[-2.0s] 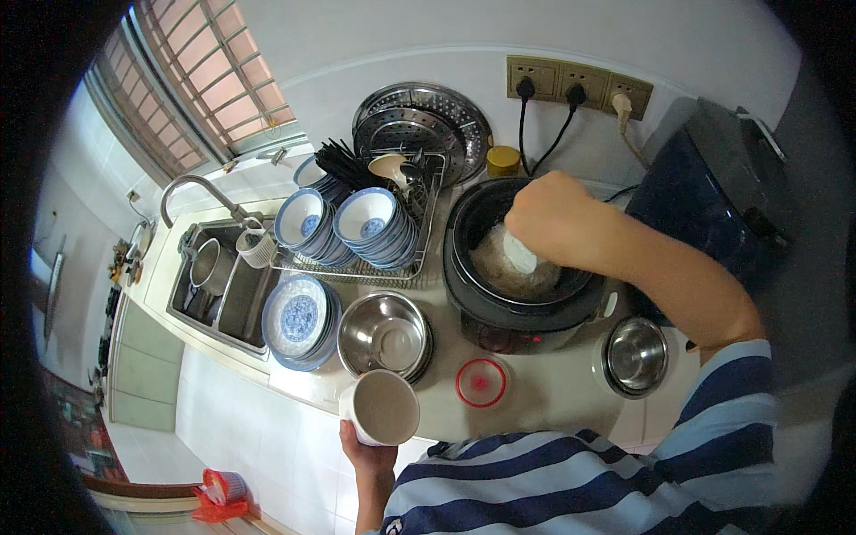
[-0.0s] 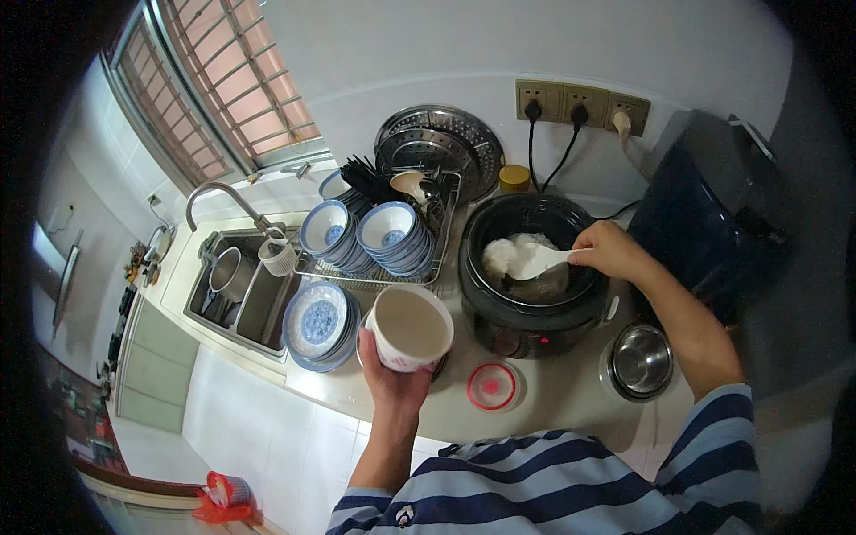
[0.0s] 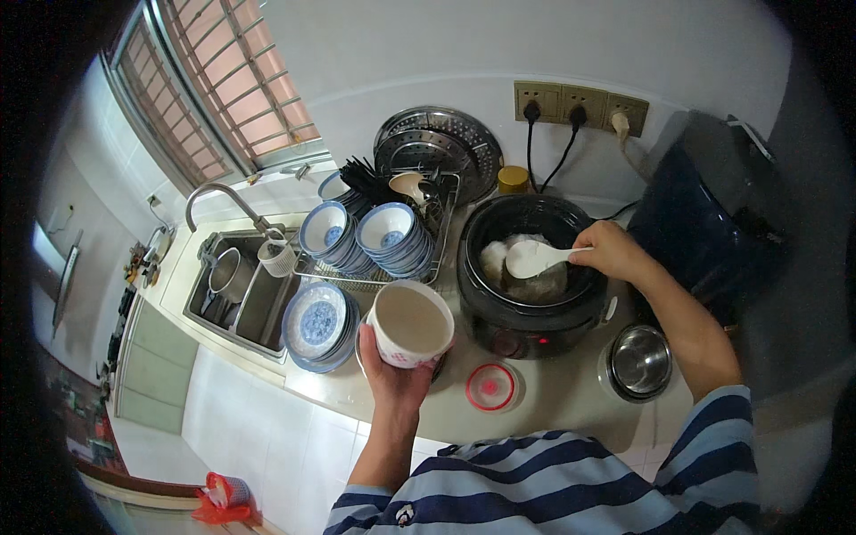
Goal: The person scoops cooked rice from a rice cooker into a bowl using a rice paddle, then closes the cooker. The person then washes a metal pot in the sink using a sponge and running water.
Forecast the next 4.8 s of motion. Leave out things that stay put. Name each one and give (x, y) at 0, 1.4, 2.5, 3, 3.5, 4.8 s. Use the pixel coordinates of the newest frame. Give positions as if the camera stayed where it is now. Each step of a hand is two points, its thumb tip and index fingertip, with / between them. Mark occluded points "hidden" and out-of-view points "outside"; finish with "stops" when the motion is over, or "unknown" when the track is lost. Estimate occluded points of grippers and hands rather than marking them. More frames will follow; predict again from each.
white plastic rice paddle: (535, 258) (528, 277) (551, 188) (526, 236) (533, 213) (502, 243)
white bowl with pink flowers: (411, 325) (399, 348) (528, 229) (513, 239) (509, 252) (410, 326)
left hand: (355, 331)/(393, 303) (345, 354)/(382, 325) (478, 213)/(523, 193) (449, 224)/(503, 205) (444, 230)/(498, 209) (357, 321)/(409, 293)
right hand: (570, 259)/(579, 257) (539, 275)/(544, 277) (612, 230)/(619, 226) (593, 265)/(601, 249) (610, 250)/(605, 217) (526, 265)/(529, 265)

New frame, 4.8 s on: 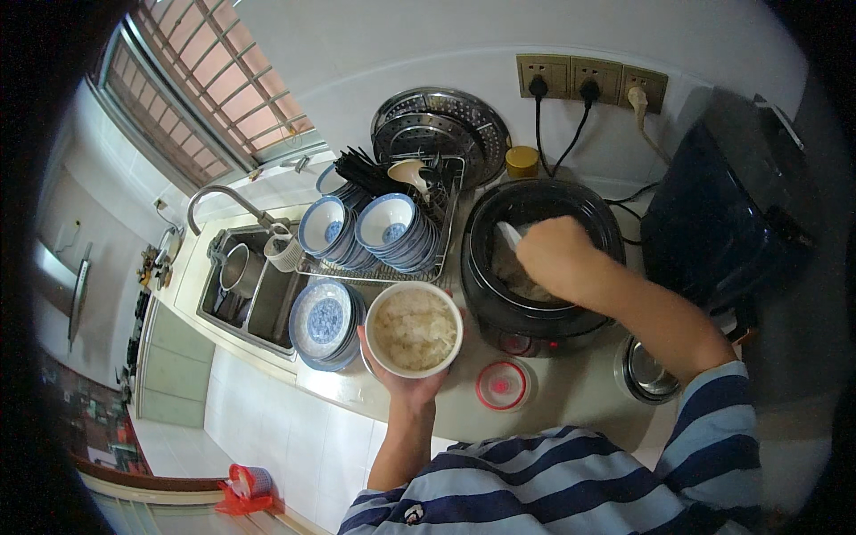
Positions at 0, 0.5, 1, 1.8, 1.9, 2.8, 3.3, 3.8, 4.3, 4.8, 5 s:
white plastic rice paddle: (510, 237) (534, 284) (532, 261) (503, 267) (500, 231) (600, 207) (543, 251) (522, 249) (549, 212) (525, 239) (528, 227)
white bowl with pink flowers: (413, 329) (423, 327) (425, 317) (483, 265) (485, 272) (478, 235) (400, 266) (410, 291) (398, 306) (417, 321) (429, 335)
left hand: (357, 328)/(411, 293) (364, 326)/(415, 291) (372, 316)/(424, 285) (418, 258)/(474, 231) (418, 260)/(473, 233) (416, 230)/(455, 205) (348, 272)/(404, 231) (359, 297)/(413, 259) (348, 311)/(403, 274) (358, 322)/(403, 290) (363, 328)/(420, 293)
right hand: (537, 261)/(540, 259) (550, 291)/(553, 287) (563, 256)/(560, 261) (585, 310)/(573, 281) (603, 292)/(591, 259) (651, 248)/(640, 221) (591, 265)/(576, 251) (542, 265)/(533, 259) (590, 226)/(581, 217) (559, 241)/(558, 239) (578, 220)/(571, 217)

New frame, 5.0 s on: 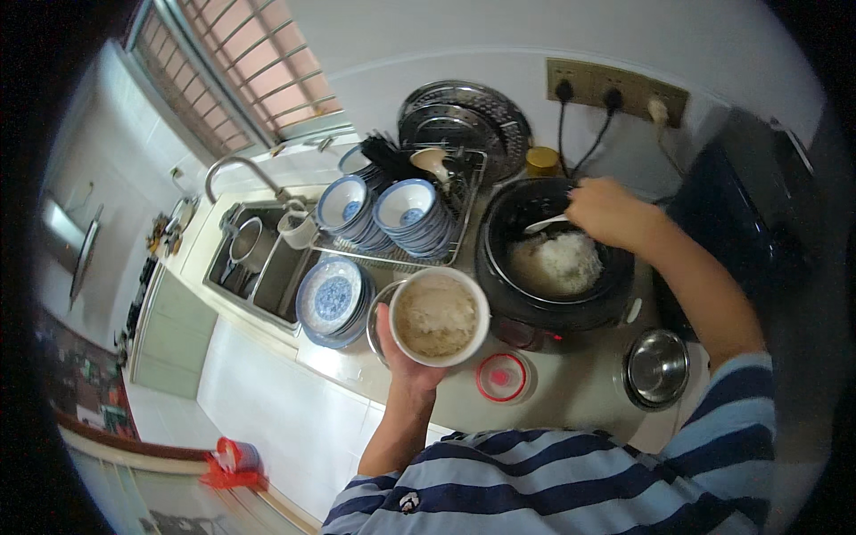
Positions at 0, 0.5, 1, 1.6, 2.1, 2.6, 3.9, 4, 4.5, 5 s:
white plastic rice paddle: (543, 223) (567, 215) (538, 235) (539, 249) (550, 240) (506, 237) (477, 287) (467, 326) (569, 203) (522, 228)
white bowl with pink flowers: (439, 316) (429, 313) (428, 318) (439, 309) (449, 289) (457, 278) (479, 314) (482, 310) (438, 309) (411, 339)
left hand: (375, 302)/(434, 274) (390, 306)/(447, 281) (389, 311)/(444, 288) (385, 303)/(440, 279) (393, 283)/(442, 261) (400, 273)/(447, 246) (425, 278)/(500, 272) (427, 278)/(501, 273) (407, 301)/(454, 279) (380, 330)/(428, 309)
right hand: (591, 221)/(585, 218) (611, 221)/(600, 207) (554, 224)/(562, 215) (564, 239)/(558, 239) (601, 235)/(594, 234) (583, 278)/(570, 250) (583, 327)/(553, 298) (570, 337)/(536, 309) (634, 219)/(624, 199) (564, 238)/(560, 234)

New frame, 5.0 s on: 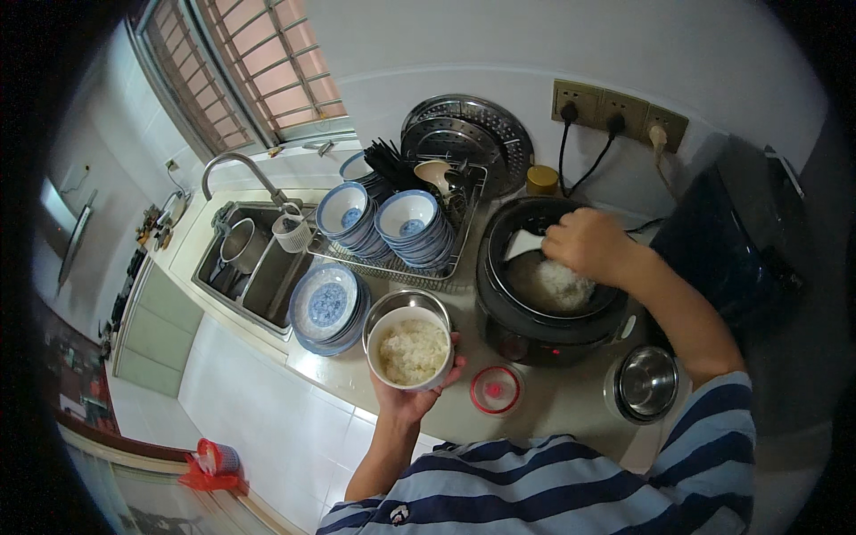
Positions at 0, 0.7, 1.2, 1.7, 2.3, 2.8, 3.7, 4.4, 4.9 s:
white plastic rice paddle: (523, 243) (541, 252) (546, 232) (547, 233) (551, 248) (530, 255) (534, 253) (495, 285) (681, 368)
white bowl with pink flowers: (409, 349) (436, 345) (427, 341) (433, 344) (448, 359) (447, 355) (450, 328) (458, 319) (478, 372)
left hand: (378, 339)/(427, 319) (390, 332)/(441, 313) (393, 333)/(443, 312) (386, 338)/(439, 315) (396, 345)/(445, 321) (400, 339)/(444, 322) (403, 318)/(444, 300) (396, 312)/(449, 289) (447, 349)/(496, 346)
right hand: (563, 255)/(559, 251) (576, 254)/(573, 251) (588, 226)/(581, 225) (577, 222)/(577, 217) (575, 228)/(579, 219) (542, 246)/(553, 240) (574, 265)/(579, 257) (576, 359)/(566, 338) (701, 415)/(706, 401)

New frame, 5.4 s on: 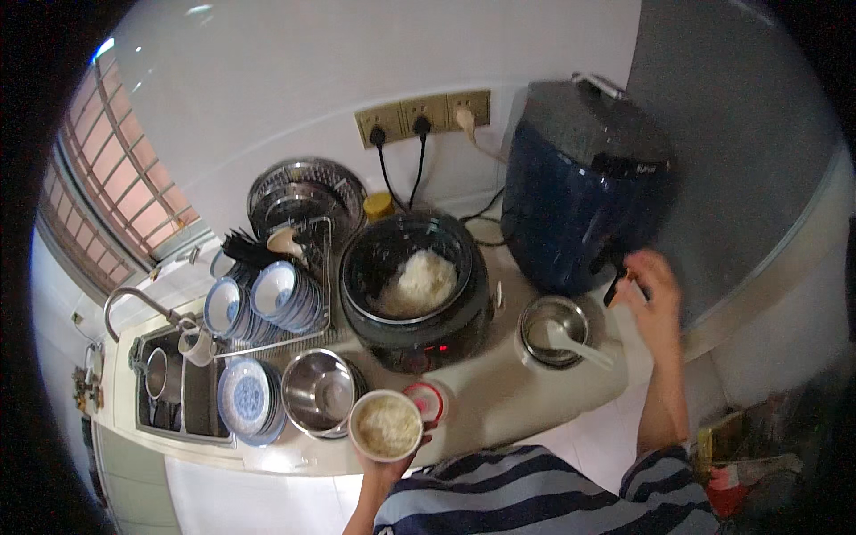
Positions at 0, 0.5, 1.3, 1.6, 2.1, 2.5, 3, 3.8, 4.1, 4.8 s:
white plastic rice paddle: (566, 341) (566, 341) (566, 341) (566, 341) (566, 341) (566, 341) (566, 341) (580, 301) (480, 254) (386, 269)
white bowl with pink flowers: (385, 425) (362, 458) (374, 451) (390, 440) (490, 426) (597, 406) (632, 345) (620, 352) stops
dark grey rice cooker lid: (597, 124) (579, 114) (412, 250) (408, 270) (408, 268) (408, 268) (408, 268) (402, 223) (293, 231) (277, 327)
left hand: (363, 420)/(393, 403) (335, 458)/(360, 432) (326, 459)/(372, 427) (348, 446)/(389, 418) (476, 402)/(498, 397) (537, 394)/(547, 397) (440, 371)/(446, 354) (352, 195)/(371, 160) (233, 214)/(240, 181) (223, 333)/(223, 304)
right hand: (622, 284)/(630, 262) (592, 88)/(606, 74) (405, 209)/(403, 164) (389, 230)/(398, 189) (495, 451)/(483, 384) (577, 431)/(601, 375) (629, 365)/(645, 318) (624, 337)/(626, 330) (561, 266)/(553, 257) (420, 262)/(417, 254)

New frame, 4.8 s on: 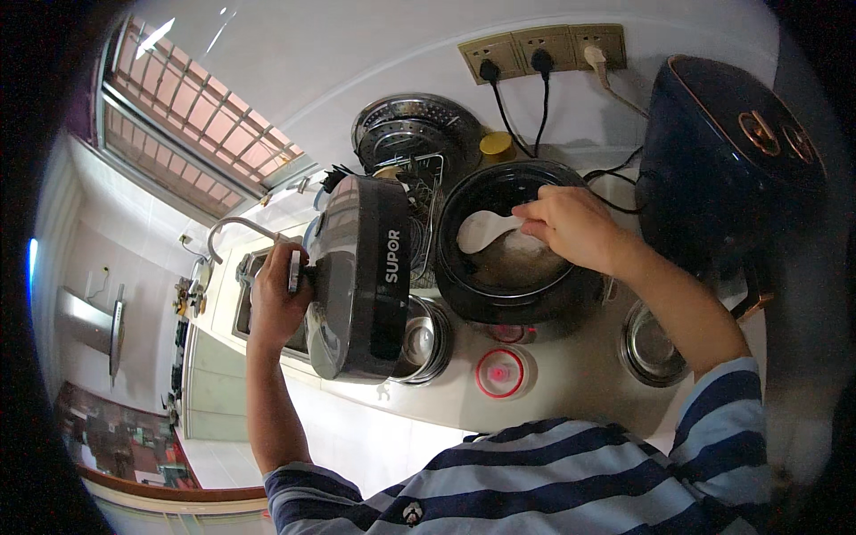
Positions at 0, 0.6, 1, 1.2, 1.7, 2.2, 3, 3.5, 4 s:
white plastic rice paddle: (484, 230) (493, 243) (489, 242) (492, 238) (471, 235) (478, 250) (495, 241) (490, 201) hidden
dark grey rice cooker lid: (358, 277) (371, 281) (375, 282) (374, 287) (373, 297) (385, 292) (398, 283) (387, 290) (398, 282)
left hand: (299, 280)/(300, 254) (312, 284)/(311, 256) (319, 282)/(316, 258) (317, 290)/(313, 264) (314, 301)/(314, 276) (325, 295)/(325, 268) (333, 285)/(331, 256) (329, 293)/(323, 262) (337, 283)/(332, 254)
right hand: (524, 229)/(524, 217) (511, 225)/(516, 218) (503, 223)/(506, 216) (504, 225)/(510, 217) (489, 226)/(494, 216) (490, 230)/(496, 221) (519, 220)/(523, 220) (522, 194)/(519, 189) (508, 263)/(511, 252)

